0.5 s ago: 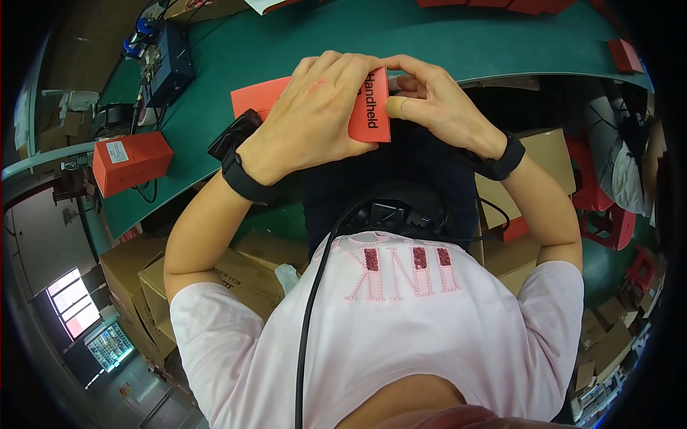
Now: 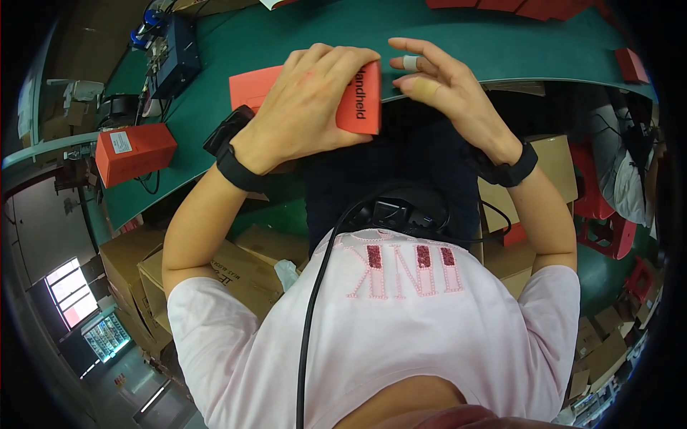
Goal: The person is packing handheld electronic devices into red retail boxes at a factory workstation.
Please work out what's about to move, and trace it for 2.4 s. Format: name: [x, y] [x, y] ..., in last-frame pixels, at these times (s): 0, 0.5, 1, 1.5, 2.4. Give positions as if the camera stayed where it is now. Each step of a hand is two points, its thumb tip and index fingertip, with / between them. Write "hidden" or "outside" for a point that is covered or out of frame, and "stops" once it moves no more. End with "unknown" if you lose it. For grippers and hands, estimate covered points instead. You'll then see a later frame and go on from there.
red handheld fan box: [311, 97] [311, 97] [336, 79] [343, 88] [331, 40]
left hand: [359, 124]/[375, 57] [375, 130]/[390, 66] [386, 135]/[395, 74] [375, 151]/[399, 90] [364, 88]/outside
right hand: [410, 81]/[390, 50] [383, 109]/[374, 69] [414, 88]/[394, 62] [414, 113]/[389, 79] [446, 54]/[409, 23]

